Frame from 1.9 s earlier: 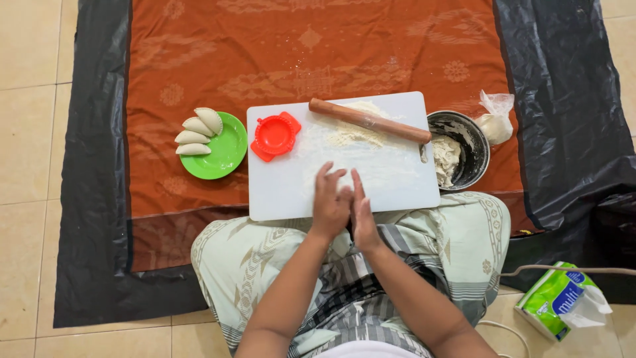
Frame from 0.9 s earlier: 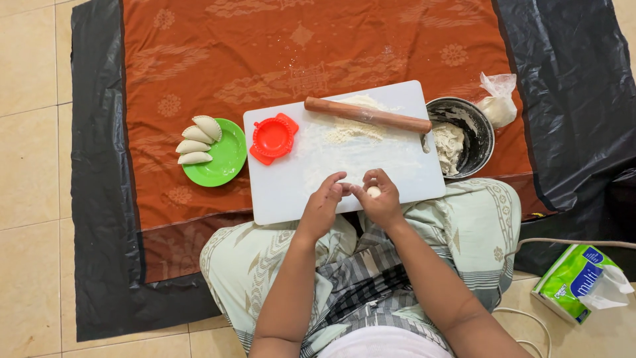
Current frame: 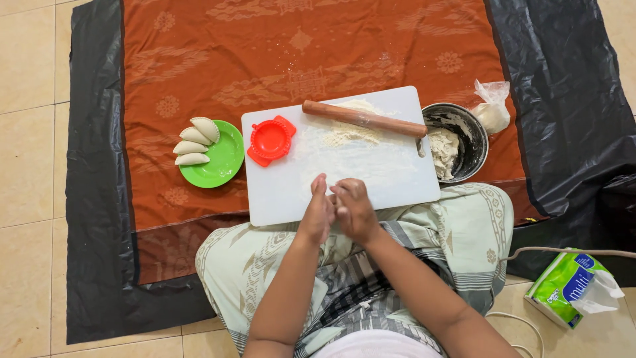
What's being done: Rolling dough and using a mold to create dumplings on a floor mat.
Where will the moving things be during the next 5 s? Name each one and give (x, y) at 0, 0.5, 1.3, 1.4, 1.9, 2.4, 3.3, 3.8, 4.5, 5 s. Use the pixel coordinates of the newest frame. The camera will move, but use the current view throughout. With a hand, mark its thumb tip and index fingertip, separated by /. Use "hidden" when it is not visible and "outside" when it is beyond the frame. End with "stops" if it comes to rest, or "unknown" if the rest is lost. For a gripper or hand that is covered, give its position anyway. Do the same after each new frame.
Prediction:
small white dough ball: (366, 195) (362, 196) (372, 185) (373, 183) (379, 176) hidden hidden (387, 222) (349, 213) (367, 213)
left hand: (320, 178)/(324, 172) (336, 184)/(336, 170) (321, 164)/(337, 168) (315, 170)/(333, 169) (324, 169)/(337, 167) (322, 183)/(327, 197) (332, 217)/(328, 198) (346, 224)/(349, 214) (330, 195)/(350, 189) (339, 191)/(336, 182)
right hand: (339, 210)/(329, 184) (376, 178)/(370, 169) (351, 185)/(349, 191) (351, 188)/(350, 187) (364, 174)/(369, 174) (356, 210)/(336, 206) (351, 236)/(349, 224) (367, 217)/(374, 201) (375, 270)/(361, 233) (374, 248)/(357, 237)

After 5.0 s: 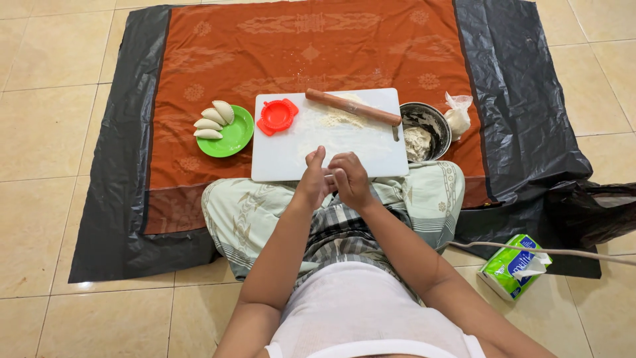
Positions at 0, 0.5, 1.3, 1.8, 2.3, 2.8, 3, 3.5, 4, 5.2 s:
small white dough ball: (340, 172) (353, 176) (354, 169) (355, 165) (356, 168) (356, 172) (356, 173) hidden hidden hidden
left hand: (321, 147)/(321, 151) (332, 162)/(338, 164) (315, 151)/(319, 152) (327, 161)/(331, 157) (302, 156)/(308, 178) (322, 165)/(332, 164) (328, 170)/(331, 167) (301, 161)/(309, 172) (324, 165)/(336, 168) (307, 166)/(326, 156)
right hand: (338, 169)/(328, 170) (365, 151)/(347, 173) (329, 169)/(320, 168) (342, 156)/(353, 149) (329, 179)/(318, 172) (328, 165)/(336, 159) (342, 166)/(350, 165) (335, 175)/(325, 174) (344, 163)/(343, 159) (340, 163)/(335, 169)

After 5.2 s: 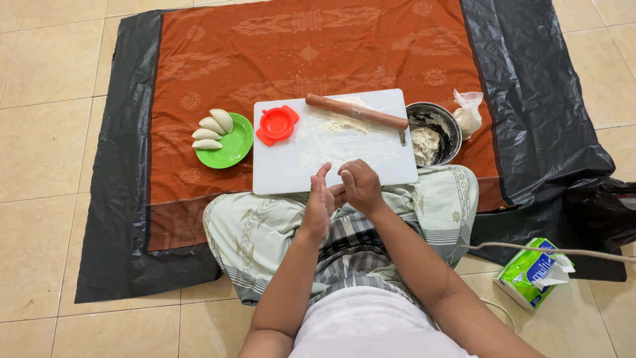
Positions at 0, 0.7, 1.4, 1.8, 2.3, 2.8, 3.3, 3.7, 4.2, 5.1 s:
small white dough ball: hidden (327, 175) (372, 172) (372, 171) (372, 169) (371, 168) (372, 170) (372, 171) (373, 174) hidden
left hand: (310, 175)/(330, 162) (311, 163)/(327, 165) (328, 162)/(342, 166) (340, 163)/(342, 153) (327, 143)/(340, 153) (342, 158)/(344, 155) (306, 149)/(319, 155) (329, 147)/(333, 155) (339, 160)/(331, 158) (329, 153)/(341, 155)
right hand: (344, 170)/(340, 175) (361, 179)/(346, 159) (355, 161)/(364, 160) (371, 163)/(360, 149) (349, 168)/(336, 153) (352, 161)/(368, 142) (353, 177)/(334, 155) (342, 176)/(333, 168) (361, 162)/(368, 159) (350, 168)/(347, 171)

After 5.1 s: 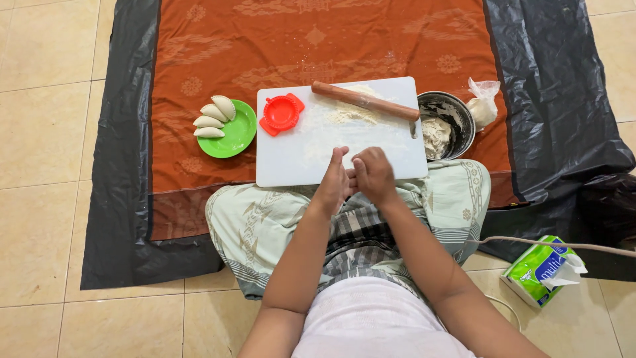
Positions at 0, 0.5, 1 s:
left hand: (335, 145)/(348, 146) (287, 145)/(306, 150) (287, 152)/(301, 156)
right hand: (357, 160)/(354, 163) (338, 139)/(346, 136) (355, 166)/(345, 157)

